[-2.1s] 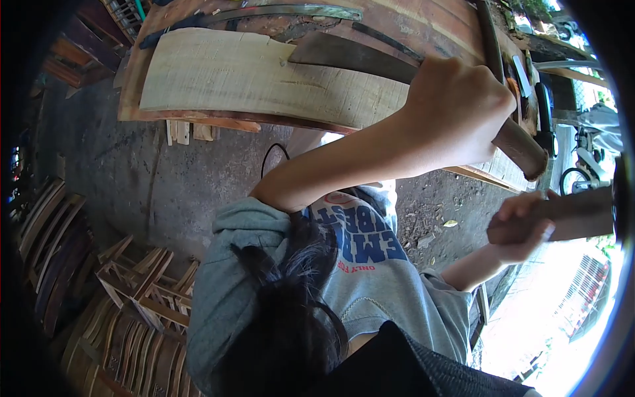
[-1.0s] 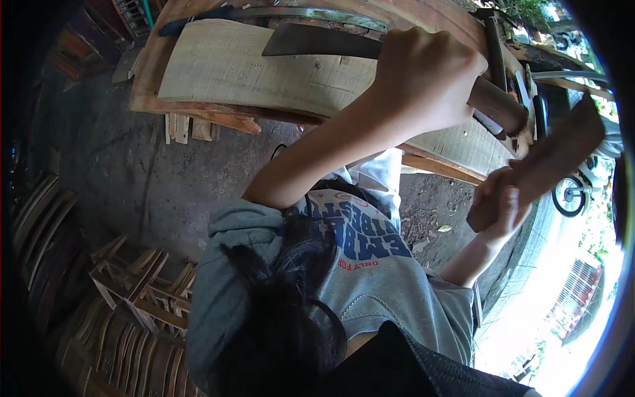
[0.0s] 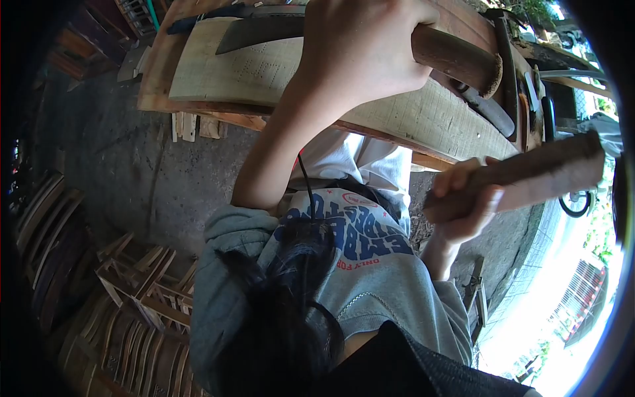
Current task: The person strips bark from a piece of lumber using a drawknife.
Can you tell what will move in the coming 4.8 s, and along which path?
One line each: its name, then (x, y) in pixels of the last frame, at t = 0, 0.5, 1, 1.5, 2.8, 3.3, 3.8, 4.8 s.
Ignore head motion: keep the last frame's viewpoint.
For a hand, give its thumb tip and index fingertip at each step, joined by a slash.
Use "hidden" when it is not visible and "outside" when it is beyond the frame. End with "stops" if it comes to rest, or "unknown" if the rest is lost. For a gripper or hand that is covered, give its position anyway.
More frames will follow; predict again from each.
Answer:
wide chisel with wooden handle: (332, 30) (318, 18) (277, 19) (477, 161) (455, 124) (423, 102) (371, 87) (284, 47)
brown wooden block mallet: (521, 179) (522, 166) (421, 119) (520, 217) (553, 248) (531, 187) (548, 214) (530, 155)
left hand: (415, 45)/(411, 32) (407, 26)/(403, 15) outside (513, 198)/(512, 194) (502, 154)/(501, 150) (474, 125)/(473, 121) (434, 106)/(434, 97) (377, 45)/(377, 35)
right hand: (484, 187)/(471, 147) (498, 187)/(477, 147) (403, 168)/(405, 130) (529, 233)/(521, 201) (554, 253)/(552, 218) (509, 214)/(501, 180) (550, 220)/(537, 182) (530, 164)/(500, 115)

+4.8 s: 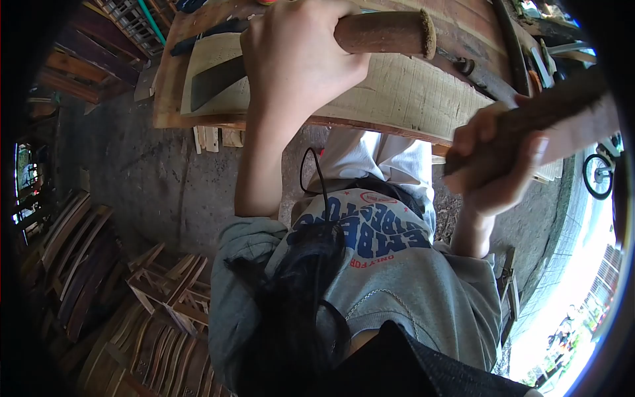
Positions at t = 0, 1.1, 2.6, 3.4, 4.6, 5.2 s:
wide chisel with wooden handle: (278, 55) (368, 81) (369, 67) (367, 49) (378, 65) (375, 65)
brown wooden block mallet: (541, 131) (563, 202) (557, 194) (551, 155) (564, 162) (565, 167)
left hand: (366, 38)/(364, 29) (459, 102)/(465, 81) (464, 96)/(477, 53) (463, 46)/(455, 21) (460, 84)/(478, 70) (456, 84)/(450, 83)
right hand: (541, 140)/(505, 92) (568, 211)/(556, 165) (564, 207)/(552, 157) (550, 202)/(535, 127) (555, 167)/(549, 131) unknown

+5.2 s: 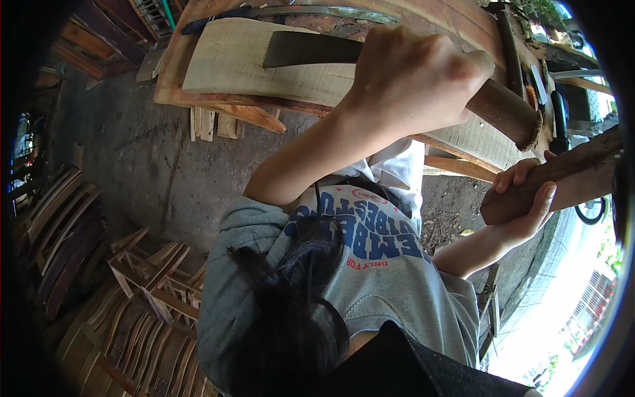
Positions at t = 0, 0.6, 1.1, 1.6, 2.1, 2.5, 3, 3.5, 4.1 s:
wide chisel with wooden handle: (382, 60) (382, 62) (379, 63) (381, 60) (381, 55) (379, 60) (380, 64) (373, 66) (322, 43)
brown wooden block mallet: (558, 174) (558, 180) (567, 223) (566, 211) (550, 176) (560, 186) (559, 204) (558, 191) (529, 147)
left hand: (457, 86)/(452, 82) (453, 90)/(456, 77) (498, 85)/(477, 62) (459, 92)/(464, 73) (495, 92)/(478, 55) (451, 91)/(455, 72) (454, 95)/(459, 86) (439, 103)/(459, 84) (390, 49)/(404, 35)

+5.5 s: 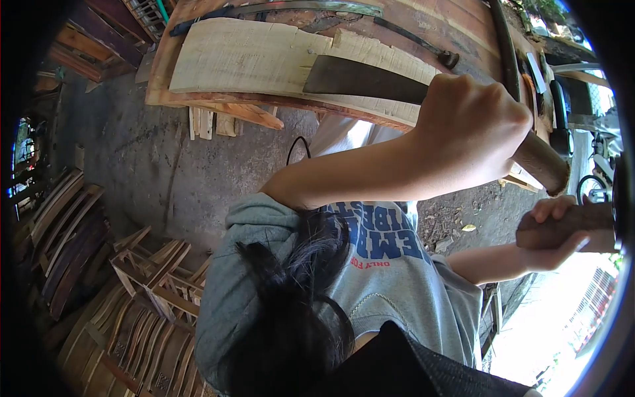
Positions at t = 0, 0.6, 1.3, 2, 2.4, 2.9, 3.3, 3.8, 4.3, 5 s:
wide chisel with wooden handle: (425, 94) (411, 86) (403, 76) (405, 75) (404, 80) (402, 87) (393, 81) (355, 66) (307, 41) (263, 34)
brown wooden block mallet: (575, 228) (563, 193) (588, 215) (600, 247) (569, 193) (564, 253) (528, 190) (545, 198) (482, 127) (489, 111)
left hand: (490, 138)/(491, 129) (481, 125)/(475, 123) (480, 114)/(474, 101) (486, 122)/(483, 104) (477, 126)/(474, 113) (470, 135)/(471, 122) (449, 116)/(452, 103) (422, 99)/(437, 80) (382, 60)/(386, 43) (323, 33)/(325, 17)
right hand: (586, 238)/(582, 191) (531, 215)/(534, 179) (595, 228)/(585, 174) (607, 257)/(601, 210) (577, 271)/(584, 202) (545, 250)/(545, 206) (498, 218)/(508, 185) (534, 204)/(525, 164) (432, 174)/(450, 140) (420, 148)/(435, 108)

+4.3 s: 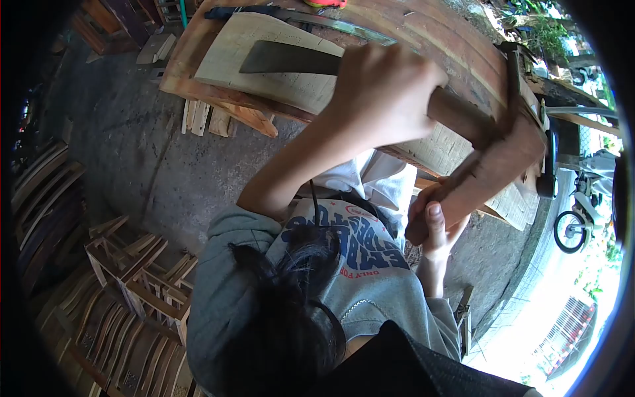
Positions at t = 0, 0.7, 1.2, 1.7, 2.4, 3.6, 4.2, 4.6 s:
wide chisel with wooden handle: (352, 69) (311, 50) (325, 53) (480, 212) (504, 177) (500, 173) stops
brown wooden block mallet: (484, 174) (496, 166) (507, 198) (524, 261) (547, 289) (546, 290) (553, 299) (551, 268)
left hand: (416, 105)/(424, 91) (370, 67)/(376, 52) (391, 66)/(404, 42) (497, 259)/(500, 255) (539, 210)/(539, 206) (535, 209)/(535, 204) stops
right hand: (438, 209)/(453, 180) (438, 189)/(450, 153) (485, 210)/(480, 187) (503, 266)/(502, 251) (557, 298)/(554, 265) (553, 297)/(555, 269) (555, 302)/(552, 280) (536, 289)/(541, 261)

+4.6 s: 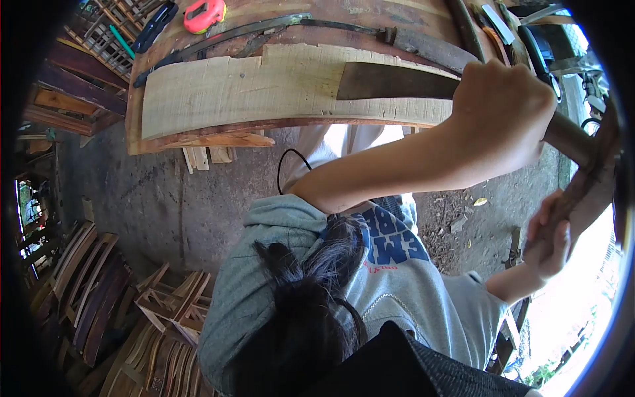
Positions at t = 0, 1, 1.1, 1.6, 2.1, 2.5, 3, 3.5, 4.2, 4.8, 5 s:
wide chisel with wooden handle: (458, 90) (447, 99) (448, 100) (421, 84) (389, 66) (351, 59) (297, 55) (219, 55) (228, 76) (461, 108) (461, 108)
brown wooden block mallet: (580, 194) (579, 225) (584, 245) (561, 190) (555, 193) (500, 143) (532, 152) (372, 88) (500, 128) (547, 187) (554, 190)
left hand: (525, 123)/(521, 113) (503, 132)/(507, 124) (503, 136)/(506, 128) (481, 120)/(482, 107) (461, 85)/(457, 81) (420, 81)/(430, 63) (366, 69)/(372, 49) (275, 38)/(274, 21) (281, 54)/(289, 22) (532, 160)/(529, 122) (532, 161)/(530, 121)
right hand: (567, 228)/(566, 185) (578, 238)/(558, 223) (588, 257)/(581, 230) (553, 213)/(542, 185) (543, 196)/(537, 175) (471, 179)/(487, 141) (519, 171)/(501, 144) (356, 159)/(402, 96) (477, 167)/(478, 122) (541, 200)/(539, 168) (551, 202)/(548, 169)

